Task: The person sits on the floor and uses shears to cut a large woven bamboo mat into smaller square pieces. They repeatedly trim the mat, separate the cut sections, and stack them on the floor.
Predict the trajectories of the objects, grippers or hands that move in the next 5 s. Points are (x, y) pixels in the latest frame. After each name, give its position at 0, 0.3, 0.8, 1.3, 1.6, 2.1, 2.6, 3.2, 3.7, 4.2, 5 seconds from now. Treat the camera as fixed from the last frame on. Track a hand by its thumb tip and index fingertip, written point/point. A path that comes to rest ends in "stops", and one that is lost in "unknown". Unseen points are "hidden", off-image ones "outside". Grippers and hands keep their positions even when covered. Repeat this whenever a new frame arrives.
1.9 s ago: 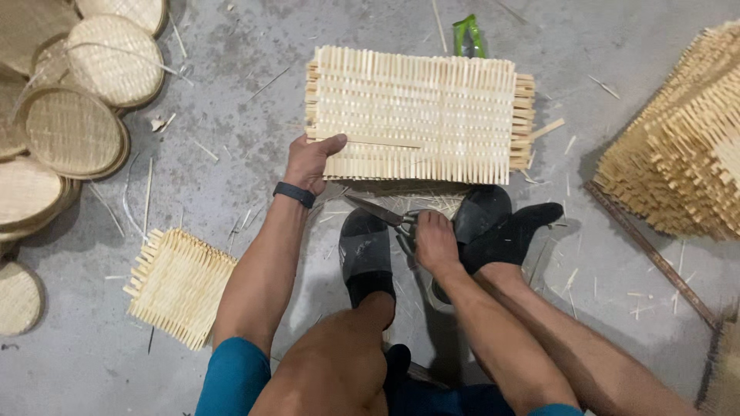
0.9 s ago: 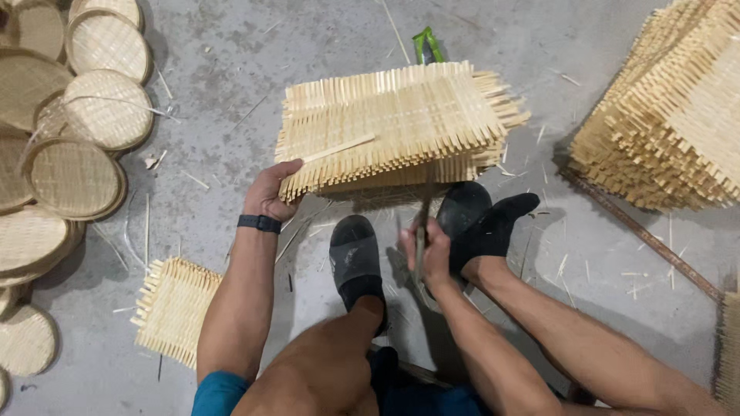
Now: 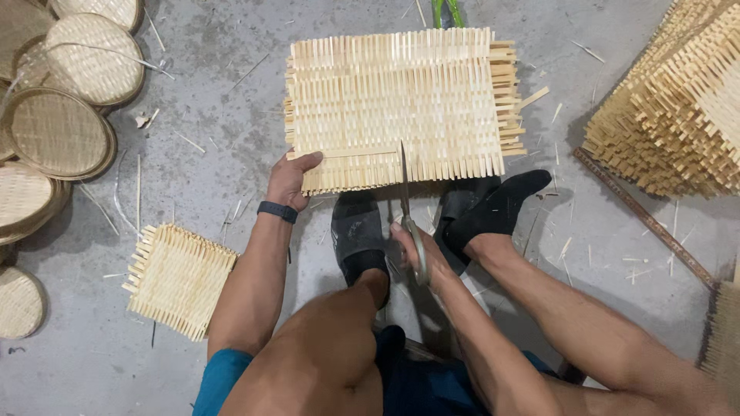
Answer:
large metal shears: (409, 220) (408, 230) (403, 228) (401, 215) (394, 208) (393, 194) (408, 180) (402, 158) (395, 195) (398, 231) (398, 231)
thin bamboo measuring strip: (349, 153) (349, 158) (354, 149) (354, 149) (354, 149) (354, 149) (354, 149) (354, 149) (354, 149) (354, 149) (494, 199)
woven bamboo mat: (395, 125) (395, 132) (391, 140) (389, 136) (396, 129) (403, 127) (406, 129) (410, 131) (466, 119) stops
square woven bamboo piece: hidden hidden hidden hidden hidden hidden hidden hidden (342, 129) (379, 142) (481, 126)
left hand: (318, 155)/(316, 141) (319, 158)/(319, 145) (324, 179)/(338, 172) (361, 173)/(363, 169) (359, 171)/(361, 166) (362, 171)/(370, 170) (365, 171)/(368, 168) (366, 174)/(366, 165) (353, 173)/(359, 166) (353, 192)/(349, 161) (378, 87)/(361, 81)
right hand: (395, 225)/(398, 242) (394, 235)/(399, 257) (392, 237)/(394, 254) (391, 221)/(391, 233) (386, 222)/(389, 236) (387, 205)/(388, 214) (407, 192)/(399, 200) (396, 174)/(392, 178) (383, 214)/(396, 209) (463, 181)/(475, 173) (486, 167)/(481, 166)

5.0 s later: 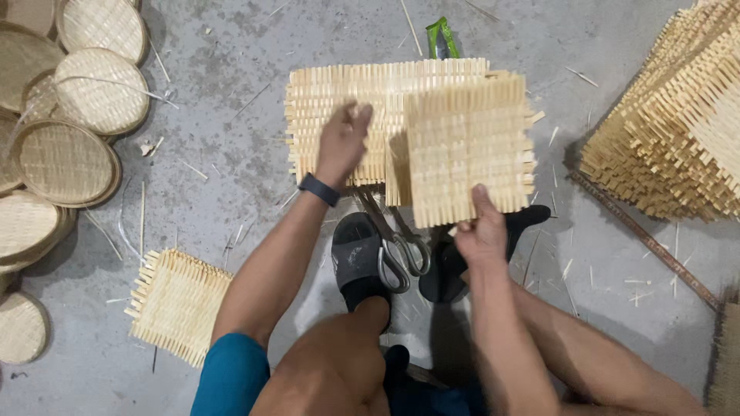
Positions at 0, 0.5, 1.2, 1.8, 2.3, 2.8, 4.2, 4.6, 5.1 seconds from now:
thin bamboo measuring strip: (486, 217) (463, 233) (435, 254) (400, 257) (399, 250) (415, 213) (400, 206) (399, 207) (414, 201)
woven bamboo mat: (399, 168) (433, 148) (152, 306) (165, 318) (170, 307) (172, 308) (172, 308) (172, 308) hidden
square woven bamboo piece: (468, 150) (434, 146) (136, 307) (156, 320) (165, 307) stops
woven bamboo mat: (382, 116) (382, 116) (382, 116) (382, 116) (382, 116) (382, 116) (396, 127) (393, 122) (461, 129)
left hand: (370, 109)/(355, 103) (406, 159)/(393, 149) (185, 322)/(186, 315) (196, 328)/(194, 320) (198, 307)/(206, 299) (294, 182)/(282, 173) (315, 167)/(294, 157) (307, 164)/(288, 149) (365, 203)/(352, 179)
right hand: (478, 185)/(474, 184) (445, 173)/(443, 177) (441, 244)/(439, 252) (413, 250)/(410, 258) (415, 249)/(409, 254) (423, 196)/(421, 200) (408, 201)/(405, 205) (406, 201)/(404, 207) (465, 189)/(441, 188)

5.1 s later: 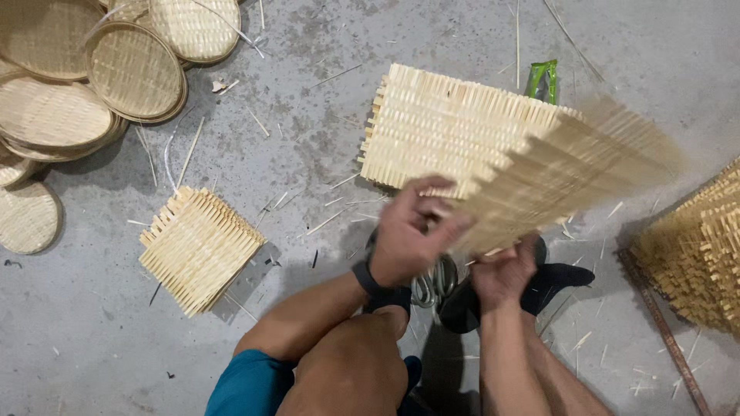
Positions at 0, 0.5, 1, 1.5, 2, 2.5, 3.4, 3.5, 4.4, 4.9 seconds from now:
thin bamboo measuring strip: (490, 235) (509, 234) (504, 230) (493, 241) (544, 262) (544, 260) (525, 243) (513, 232) (500, 225) (489, 195)
woven bamboo mat: (555, 179) (483, 156) (478, 153) (501, 147) (548, 173) (536, 173) (513, 160) (500, 155) (480, 148) (476, 146)
left hand: (456, 225)/(445, 196) (383, 159)/(367, 150) (385, 157)/(367, 143) (416, 192)/(409, 164) (417, 197)/(414, 184) (420, 203)/(412, 179) (398, 172)/(379, 160) (391, 163)/(370, 148) (392, 154)/(375, 137) (390, 155)/(387, 141)
right hand: (533, 236)/(507, 227) (482, 211)/(483, 213) (477, 208)/(478, 212) (516, 217)/(501, 220) (535, 238)/(532, 237) (531, 235)/(528, 233) (504, 215)/(502, 221) (494, 203)/(490, 212) (484, 196)/(483, 201) (480, 211)/(485, 201)

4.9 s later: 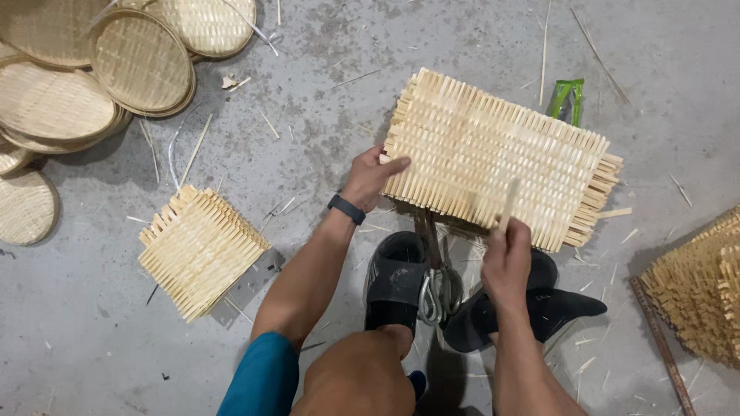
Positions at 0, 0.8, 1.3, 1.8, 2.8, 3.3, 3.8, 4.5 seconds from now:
large metal shears: (436, 277) (436, 277) (433, 278) (456, 278) (452, 265) (452, 251) (450, 241) (448, 230)
thin bamboo measuring strip: (506, 214) (426, 175) (434, 175) (431, 171) (417, 169) (417, 180) stops
woven bamboo mat: (495, 158) (498, 165) (497, 169) (495, 168) (481, 166) (480, 170) (477, 168) (484, 169)
left hand: (407, 163)/(404, 147) (411, 167)/(405, 156) (409, 164)/(404, 153) (404, 162)/(399, 152) (428, 181)/(423, 181) (427, 191)/(424, 181) stops
right hand: (496, 230)/(501, 219) (442, 192)/(447, 177) (436, 310)/(444, 301) (447, 280)/(433, 291) (433, 272)/(430, 288) (436, 260)/(434, 274) (440, 242)/(438, 252) (440, 235)/(433, 240)

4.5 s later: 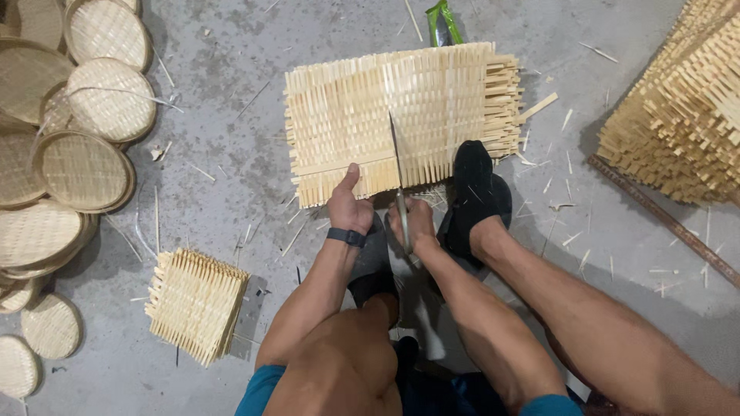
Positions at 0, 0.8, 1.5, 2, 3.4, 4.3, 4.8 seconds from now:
large metal shears: (400, 194) (402, 178) (407, 147) (400, 231) stops
thin bamboo measuring strip: (343, 164) (344, 166) (345, 161) (307, 159) (496, 172) (477, 228) (472, 225)
woven bamboo mat: (388, 125) (391, 125) (398, 123) (436, 116) (444, 117) (172, 292) (192, 305)
square woven bamboo piece: hidden hidden hidden (294, 123) (442, 117) (161, 290) (185, 306)
left hand: (353, 168)/(356, 164) (354, 169)/(355, 163) (353, 166)/(356, 161) (317, 165)/(324, 159) (406, 127)/(393, 134) (203, 309)/(205, 298) (212, 309)/(219, 300)
right hand: (391, 202)/(389, 209) (395, 195)/(399, 199) (395, 167)/(392, 170) (386, 240)/(416, 221) (463, 158)/(465, 158) (461, 214)/(451, 227) (450, 219)/(443, 229)

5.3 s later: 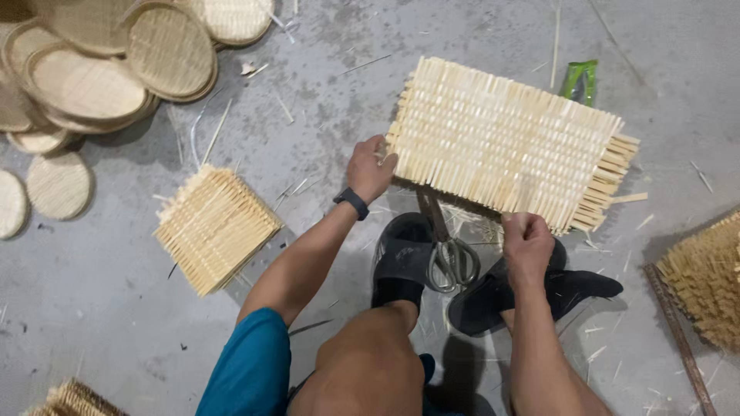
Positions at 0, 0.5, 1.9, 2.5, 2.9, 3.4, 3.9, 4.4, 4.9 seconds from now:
thin bamboo measuring strip: (524, 202) (525, 225) (547, 231) (550, 218) (603, 273) (546, 230) (548, 227) (542, 223) hidden
woven bamboo mat: (504, 143) (510, 140) (515, 145) (516, 144) (613, 178) (521, 144) (516, 140) (513, 141) (523, 130)
left hand: (392, 157)/(381, 140) (409, 148)/(396, 137) (414, 150)/(396, 137) (423, 144)/(413, 135) (482, 189)/(476, 167) (417, 148)/(403, 138) (414, 145)/(399, 129) (414, 142)/(402, 127) (431, 139)/(424, 114)
right hand: (508, 215)/(508, 222) (511, 211)/(507, 216) (518, 209)/(525, 211) (520, 208)/(522, 216) (594, 248)/(588, 245) (521, 198)/(521, 204) (517, 196)/(522, 202) (505, 197)/(510, 206) (537, 217)/(517, 227)

